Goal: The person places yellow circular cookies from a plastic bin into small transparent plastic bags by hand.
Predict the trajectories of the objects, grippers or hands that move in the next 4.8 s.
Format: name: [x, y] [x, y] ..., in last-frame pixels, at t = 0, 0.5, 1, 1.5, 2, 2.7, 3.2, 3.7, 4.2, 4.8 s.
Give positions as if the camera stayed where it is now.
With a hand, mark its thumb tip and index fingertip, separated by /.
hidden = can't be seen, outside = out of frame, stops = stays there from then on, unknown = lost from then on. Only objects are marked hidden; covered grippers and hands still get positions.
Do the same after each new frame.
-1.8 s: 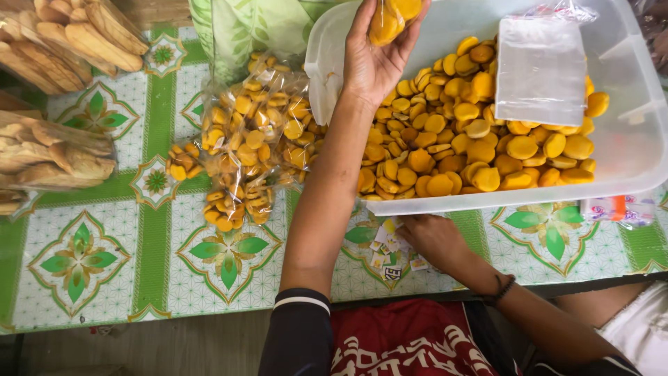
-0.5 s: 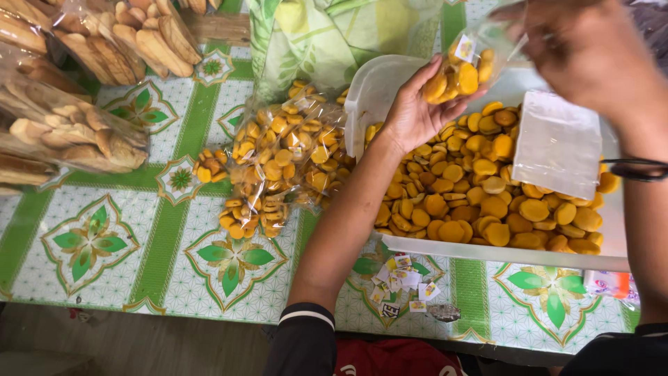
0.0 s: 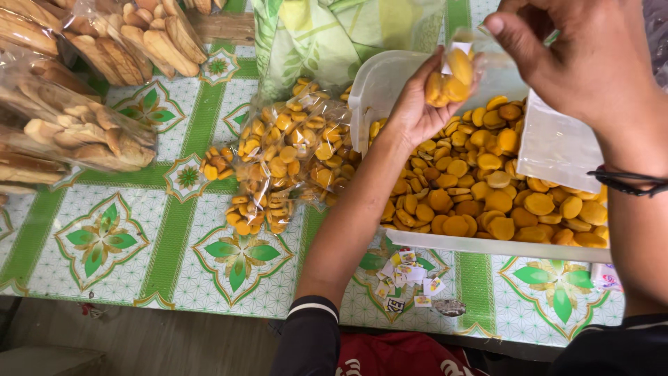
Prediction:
small clear bag of yellow cookies: [454, 75] [465, 91] [245, 126] [218, 191] stops
small clear plastic bag: hidden hidden hidden hidden [572, 130] [508, 120] [517, 60] [511, 84] [480, 50] [452, 31]
small paper label: [458, 54] [360, 87] [258, 121] hidden hidden hidden hidden hidden hidden hidden
left hand: [439, 51]/[468, 57] [427, 51]/[455, 44] [218, 100]/[217, 98] [253, 151]/[239, 145] [544, 176]/[538, 169] [527, 50]/[513, 78] [485, 45]/[485, 50] [496, 73]/[493, 45] [468, 44]/[461, 34] [414, 36]/[415, 37]
right hand: [503, 47]/[521, 28] [493, 60]/[518, 64] [505, 58]/[507, 43] [575, 35]/[577, 26] outside [564, 61]/[557, 53] [561, 17]/[575, 27] [558, 26]/[533, 38] [548, 18]/[532, 19] [454, 141]/[438, 131]

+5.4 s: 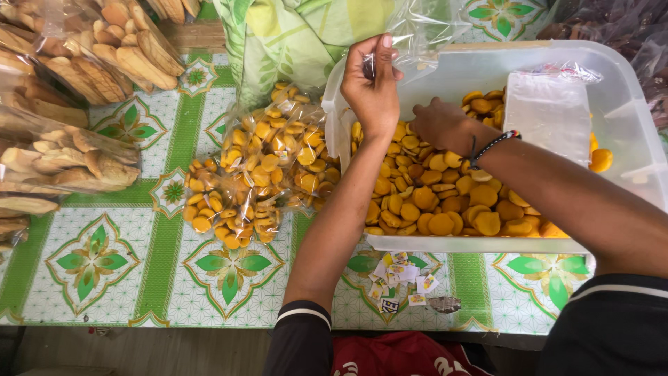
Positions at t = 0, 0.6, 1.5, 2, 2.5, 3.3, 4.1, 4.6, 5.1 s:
small clear plastic bag: [420, 37] [423, 38] [472, 50] [482, 53] [461, 55] [464, 64] [442, 65] [455, 37] [415, 38]
handful of yellow cookies: hidden [446, 135] [565, 32] [559, 48] [539, 60] [533, 74] [460, 65] [453, 40] [412, 45]
left hand: [386, 41]/[388, 39] [389, 42]/[390, 41] [423, 53]/[429, 57] [434, 60]/[442, 64] [450, 74]/[416, 18] [450, 74]/[456, 74] [422, 61]/[446, 64] [417, 52]/[439, 58] [388, 42]/[395, 15]
right hand: [430, 138]/[421, 134] [436, 143]/[418, 133] [597, 41]/[593, 29] [575, 62]/[568, 30] [567, 64]/[550, 34] [571, 72]/[545, 44] [478, 36]/[470, 33] [504, 8]/[502, 14] [529, 8]/[535, 6]

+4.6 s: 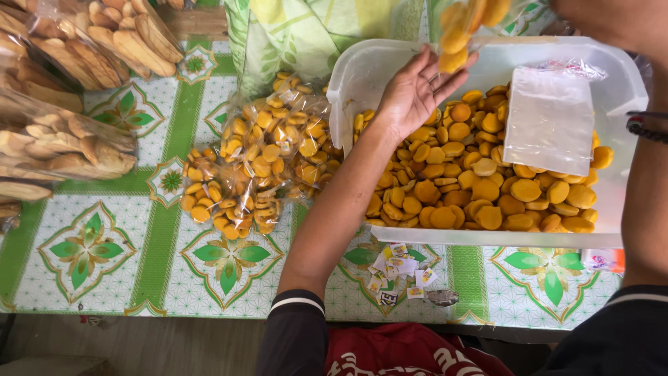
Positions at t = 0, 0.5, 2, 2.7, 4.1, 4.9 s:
small clear plastic bag: [464, 29] [424, 28] [416, 35] [415, 35] [416, 35] [429, 39]
handful of yellow cookies: [462, 31] [420, 36] [412, 43] [411, 43] [410, 43] [418, 48]
handful of yellow cookies: hidden hidden [417, 122] hidden hidden [561, 22]
left hand: [425, 44]/[446, 51] [397, 32]/[404, 4] [392, 37]/[399, 18] [392, 38]/[397, 17] [390, 40]/[396, 20] [392, 37]/[397, 15]
right hand: outside/[513, 6] outside [419, 102]/[403, 108] [397, 137]/[393, 133] [403, 153]/[405, 149] [546, 42]/[542, 10]

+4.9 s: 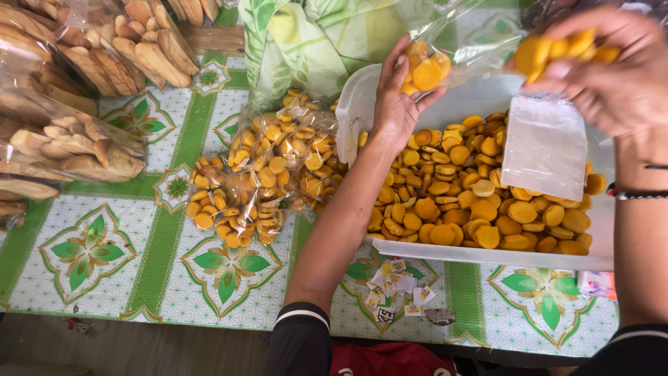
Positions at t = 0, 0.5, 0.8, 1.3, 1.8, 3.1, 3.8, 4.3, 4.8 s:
small clear plastic bag: [436, 63] [451, 70] [451, 70] [457, 75] [447, 64] [442, 63] [434, 87] [438, 62] [457, 70]
handful of yellow cookies: [426, 70] [436, 79] [435, 79] [444, 84] [433, 79] hidden hidden hidden hidden
handful of yellow cookies: [562, 52] [577, 44] [562, 56] [531, 29] [463, 56] hidden hidden hidden hidden
small paper label: hidden hidden hidden hidden hidden hidden hidden [415, 286] [564, 20]
left hand: [401, 59]/[407, 39] [449, 76]/[443, 49] [439, 69]/[440, 58] [438, 75]/[432, 47] [426, 65]/[425, 40] [417, 56]/[430, 34] [420, 65]/[431, 50] [420, 58]/[425, 37] [429, 70]/[430, 46]
right hand: [548, 70]/[545, 41] [559, 52]/[562, 25] [543, 70]/[545, 47] [514, 67]/[497, 31] [472, 47]/[470, 14] [513, 78]/[525, 41] [407, 272]/[409, 261] [428, 293]/[420, 280] [575, 20]/[572, 35]

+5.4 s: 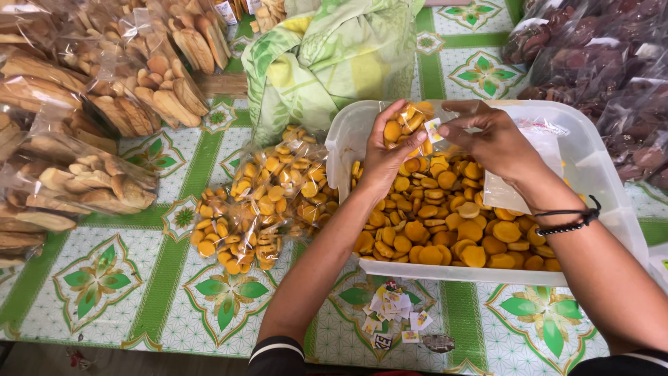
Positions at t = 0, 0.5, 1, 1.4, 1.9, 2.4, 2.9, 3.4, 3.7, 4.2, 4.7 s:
small clear plastic bag: [411, 127] [415, 129] [414, 127] [455, 172] [202, 131] [222, 174] [217, 169] stops
small clear plastic bag: hidden hidden hidden hidden hidden hidden hidden [534, 166] [483, 132] [485, 91] [475, 149]
small paper label: [434, 129] [423, 127] [345, 117] [277, 107] [185, 95] [204, 140] [216, 167] stops
left hand: [423, 134]/[406, 101] [419, 134]/[411, 105] [395, 117]/[411, 113] [459, 161]/[450, 139] [181, 120]/[183, 121] [206, 160]/[204, 143] [515, 208]/[510, 204] [546, 204]/[520, 189] [491, 100]/[483, 113] [443, 104]/[447, 104] [464, 145]/[458, 123]
right hand: [443, 134]/[439, 131] [441, 129]/[443, 127] [440, 143]/[444, 127] [452, 128]/[467, 141] [464, 115]/[476, 102] [568, 77]/[578, 66] [589, 46]/[606, 42] [574, 55]/[583, 53] [505, 102]/[504, 106] [527, 68]/[537, 78] [489, 123]/[470, 129]

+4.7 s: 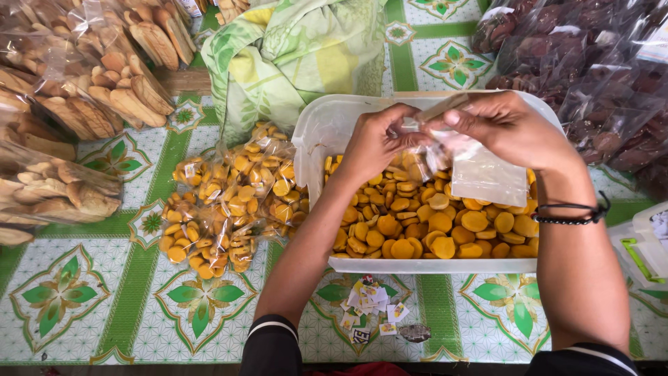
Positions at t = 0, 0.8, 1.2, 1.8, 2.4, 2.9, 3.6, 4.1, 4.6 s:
small clear plastic bag: [438, 141] [377, 89] [356, 108] [354, 113] [355, 115] stops
handful of yellow cookies: hidden hidden hidden hidden hidden hidden [363, 174] [393, 158] [411, 142]
left hand: [428, 137]/[422, 116] [336, 101]/[341, 106] [324, 126]/[328, 128] [322, 129]/[326, 132] stops
right hand: [448, 115]/[432, 121] [442, 96]/[438, 76] [372, 169]/[340, 156] [372, 178]/[363, 162] [362, 184]/[360, 159] [364, 184]/[368, 165] [364, 185]/[354, 169] [389, 150]/[378, 148] [425, 135]/[401, 126]

